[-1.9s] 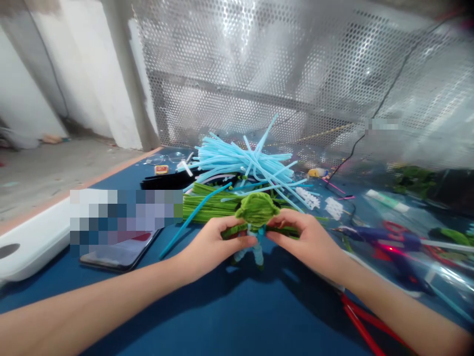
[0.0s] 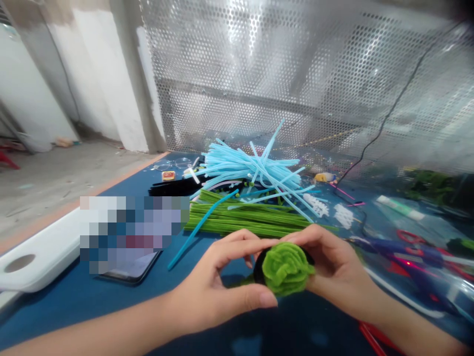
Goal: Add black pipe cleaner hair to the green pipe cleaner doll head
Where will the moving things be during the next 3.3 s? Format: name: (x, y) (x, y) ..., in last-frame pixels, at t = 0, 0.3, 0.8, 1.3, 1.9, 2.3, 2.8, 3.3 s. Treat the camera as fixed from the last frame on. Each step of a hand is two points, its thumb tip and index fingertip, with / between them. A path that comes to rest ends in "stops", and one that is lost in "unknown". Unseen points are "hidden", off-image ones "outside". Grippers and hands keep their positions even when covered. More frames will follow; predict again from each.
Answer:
green and blue pipe cleaner doll: (283, 270) (274, 294) (273, 301) (276, 310) (279, 312) (276, 304) (276, 306) (279, 321)
long black pipe cleaner: hidden hidden hidden hidden hidden hidden (207, 121) (256, 177)
long black pipe cleaner: hidden hidden hidden hidden hidden hidden (208, 112) (252, 178)
left hand: (278, 301)/(285, 245) (282, 310)/(283, 259) (281, 320)/(278, 297) (280, 331)/(262, 313) (283, 331)/(256, 314) (279, 338)/(252, 313) (279, 338)/(247, 311) (279, 327)/(259, 313)
right hand: (288, 280)/(289, 247) (298, 263)/(282, 243) (245, 192)/(245, 190) (238, 189)/(238, 181) (233, 190)/(231, 183) (165, 188)/(166, 183) (203, 99)/(199, 120) (253, 189)/(249, 177)

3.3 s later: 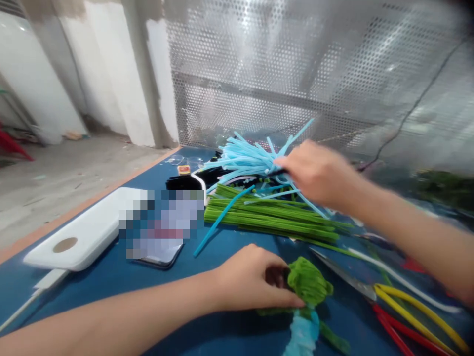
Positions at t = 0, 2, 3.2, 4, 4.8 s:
green and blue pipe cleaner doll: (306, 307) (348, 305) (367, 351) outside outside
long black pipe cleaner: (276, 172) (310, 206) stops
long black pipe cleaner: (273, 173) (308, 202) stops
short black pipe cleaner piece: hidden hidden (345, 305) (339, 301) (348, 256)
right hand: (275, 184)/(270, 172) (353, 327)/(368, 287) outside/(356, 305) (348, 321)/(335, 301) (348, 259)/(342, 252)

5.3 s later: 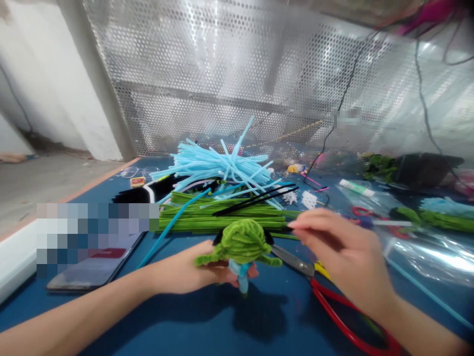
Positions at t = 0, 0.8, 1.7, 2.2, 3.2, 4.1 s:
green and blue pipe cleaner doll: (241, 255) (244, 253) (250, 249) (241, 239) (231, 235) (225, 239)
short black pipe cleaner piece: (289, 227) (239, 218) (243, 222) hidden hidden hidden
left hand: (239, 279)/(255, 271) (243, 278)/(251, 277) (239, 268)/(242, 272) (238, 260)/(237, 256) (222, 286)/(243, 217) (220, 221)/(230, 217)
right hand: (293, 228)/(290, 234) (254, 205)/(245, 213) (258, 216)/(246, 220) (252, 217)/(249, 222) (243, 226)/(236, 235) (256, 208)/(251, 211)

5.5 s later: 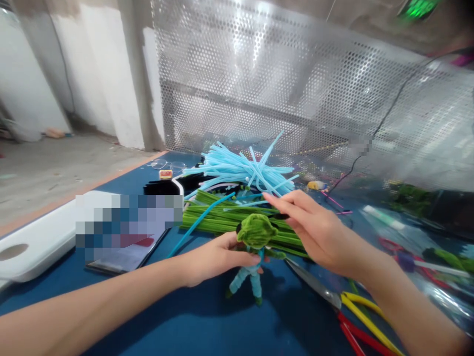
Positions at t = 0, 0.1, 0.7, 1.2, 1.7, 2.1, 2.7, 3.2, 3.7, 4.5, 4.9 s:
green and blue pipe cleaner doll: (253, 251) (253, 252) (252, 250) (254, 252) (252, 250) (253, 251) (254, 252) (254, 254) (257, 254) (255, 263) (255, 266)
long black pipe cleaner: (285, 209) (288, 227) (332, 230) (334, 229) (327, 232) (327, 232) (316, 231) (311, 230) (310, 235) (288, 239) (286, 244)
left hand: (268, 260)/(268, 254) (270, 261)/(268, 257) (266, 260)/(263, 222) (248, 223)/(258, 215) (244, 225)/(262, 217) (243, 227)/(264, 218) (241, 227)/(264, 218) (242, 231)/(265, 219) (250, 230)/(268, 224) (253, 260)/(271, 227) (245, 251)/(265, 228)
right hand: (289, 220)/(265, 196) (287, 226)/(259, 213) (271, 229)/(260, 231) (277, 230)/(256, 229) (283, 221)/(274, 226) (283, 223)/(275, 230) (281, 226)/(282, 230) (275, 227)/(279, 232) (282, 234)/(288, 238) (283, 237)/(293, 242) (284, 246)/(293, 249)

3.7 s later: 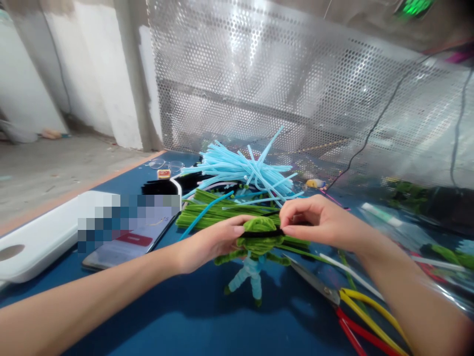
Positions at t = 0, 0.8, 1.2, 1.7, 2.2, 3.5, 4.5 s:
green and blue pipe cleaner doll: (256, 252) (253, 261) (253, 264) (252, 265) (252, 270) stops
long black pipe cleaner: (307, 231) (285, 236) (283, 241) (281, 245) (277, 245) (282, 250) (321, 215)
left hand: (248, 228)/(266, 222) (250, 257)/(268, 224) (243, 249)/(263, 226) (240, 253)/(262, 226) (243, 252)/(263, 228) (248, 255)/(266, 232) (278, 238)/(273, 234)
right hand: (280, 231)/(285, 235) (281, 234)/(291, 239) (282, 243)/(290, 245) (278, 241)/(282, 247) (275, 236)/(274, 245) (282, 248)/(281, 251) (288, 224)/(277, 225)

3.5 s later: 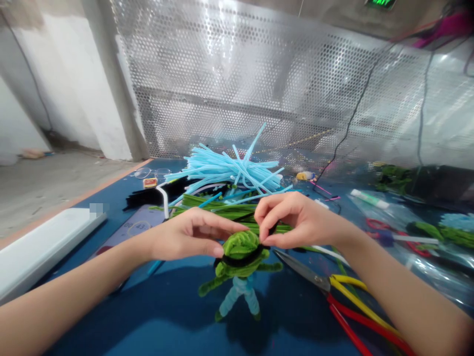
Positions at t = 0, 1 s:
long black pipe cleaner: (262, 245) (291, 207)
left hand: (228, 255)/(247, 230) (253, 235)/(251, 231)
right hand: (262, 244)/(261, 247) (260, 219)/(248, 222)

